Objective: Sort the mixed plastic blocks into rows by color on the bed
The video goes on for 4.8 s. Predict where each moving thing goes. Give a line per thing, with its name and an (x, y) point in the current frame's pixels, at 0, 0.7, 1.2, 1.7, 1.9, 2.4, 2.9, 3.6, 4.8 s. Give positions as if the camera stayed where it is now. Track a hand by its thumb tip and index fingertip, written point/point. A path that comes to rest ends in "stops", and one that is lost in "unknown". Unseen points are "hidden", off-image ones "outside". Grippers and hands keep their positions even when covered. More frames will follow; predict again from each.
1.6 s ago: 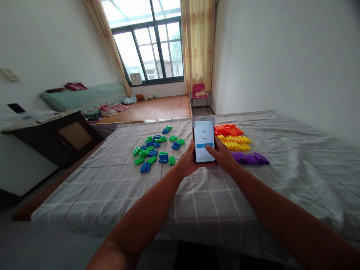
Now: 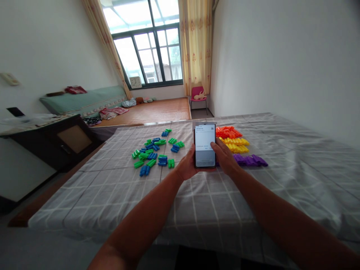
black smartphone: (205, 146) (208, 148) (209, 149) (209, 149) (210, 150) (212, 152) (210, 150) stops
left hand: (194, 145)/(209, 144) (197, 146)/(213, 147) (197, 146)/(214, 149) (198, 147)/(215, 149) (198, 147)/(215, 150) (200, 148)/(216, 152) (198, 147)/(214, 149) stops
right hand: (212, 143)/(205, 138) (218, 138)/(212, 133) (220, 137)/(213, 133) (221, 136)/(214, 132) (221, 136)/(215, 132) (224, 135)/(218, 130) (222, 135)/(218, 131) (221, 137)/(215, 133) (218, 138)/(213, 133)

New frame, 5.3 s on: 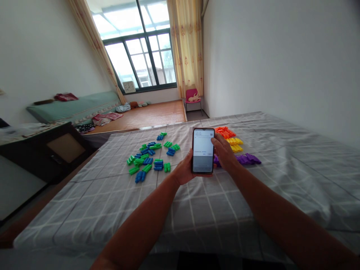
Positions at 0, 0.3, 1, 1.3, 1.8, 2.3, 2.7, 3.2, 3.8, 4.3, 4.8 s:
right hand: (212, 139)/(206, 135) (212, 139)/(206, 135) (212, 138)/(207, 135) (213, 138)/(208, 134) (214, 137)/(210, 132) (215, 136)/(211, 131) (219, 134)/(214, 130) (215, 137)/(210, 133) (202, 148)/(200, 140) (211, 140)/(206, 134) (214, 137)/(208, 132)

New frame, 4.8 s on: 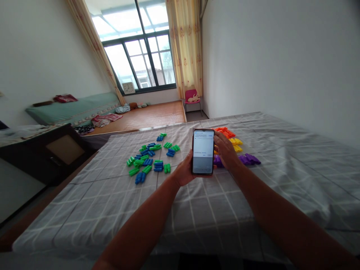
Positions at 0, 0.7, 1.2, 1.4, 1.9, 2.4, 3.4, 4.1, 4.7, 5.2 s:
black smartphone: (203, 151) (198, 148) (202, 151) (202, 151) (204, 152) (202, 151) (198, 148) (197, 147) (199, 148) (202, 150)
left hand: (191, 149)/(208, 150) (187, 147)/(204, 146) (190, 149)/(207, 150) (191, 150)/(208, 151) (192, 150)/(209, 151) (191, 150)/(207, 150) (187, 147)/(204, 147) (186, 147)/(201, 145) (188, 148)/(203, 147) (190, 149)/(206, 149)
right hand: (214, 138)/(208, 133) (207, 142)/(200, 139) (209, 141)/(203, 138) (209, 140)/(204, 138) (212, 139)/(206, 135) (212, 139)/(207, 135) (207, 144)/(201, 140) (198, 153)/(198, 145) (204, 146)/(199, 141) (208, 142)/(203, 139)

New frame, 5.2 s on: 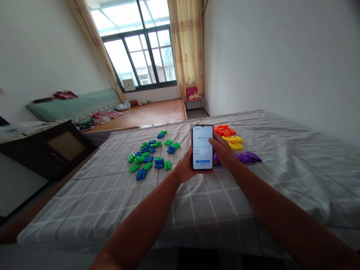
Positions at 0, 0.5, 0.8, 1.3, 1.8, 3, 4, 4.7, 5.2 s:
black smartphone: (202, 147) (198, 144) (197, 144) (194, 142) (193, 142) (190, 140) stops
left hand: (191, 146)/(207, 146) (187, 144)/(203, 143) (185, 144)/(201, 142) (185, 143)/(198, 139) (182, 142)/(197, 139) (178, 141)/(196, 139) stops
right hand: (209, 139)/(204, 136) (207, 141)/(201, 136) (205, 143)/(200, 137) (201, 148)/(196, 141) (198, 156)/(194, 142) (197, 162)/(195, 138) (196, 162)/(195, 136) stops

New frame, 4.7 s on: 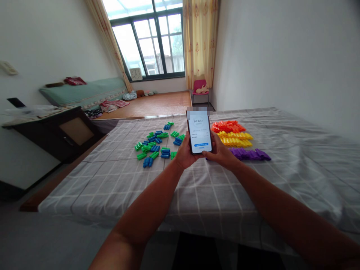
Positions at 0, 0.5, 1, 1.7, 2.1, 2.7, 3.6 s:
black smartphone: (200, 132) (200, 132) (205, 135) (208, 137) (209, 137) (208, 137) (205, 135)
left hand: (188, 133)/(205, 132) (188, 133)/(204, 132) (193, 135)/(208, 134) (196, 137)/(211, 137) (197, 137)/(212, 137) (196, 136)/(211, 136) (193, 135)/(209, 134)
right hand: (203, 153)/(205, 129) (202, 153)/(205, 130) (212, 140)/(209, 127) (216, 137)/(213, 124) (213, 139)/(213, 125) (217, 137)/(214, 123) (215, 136)/(210, 126)

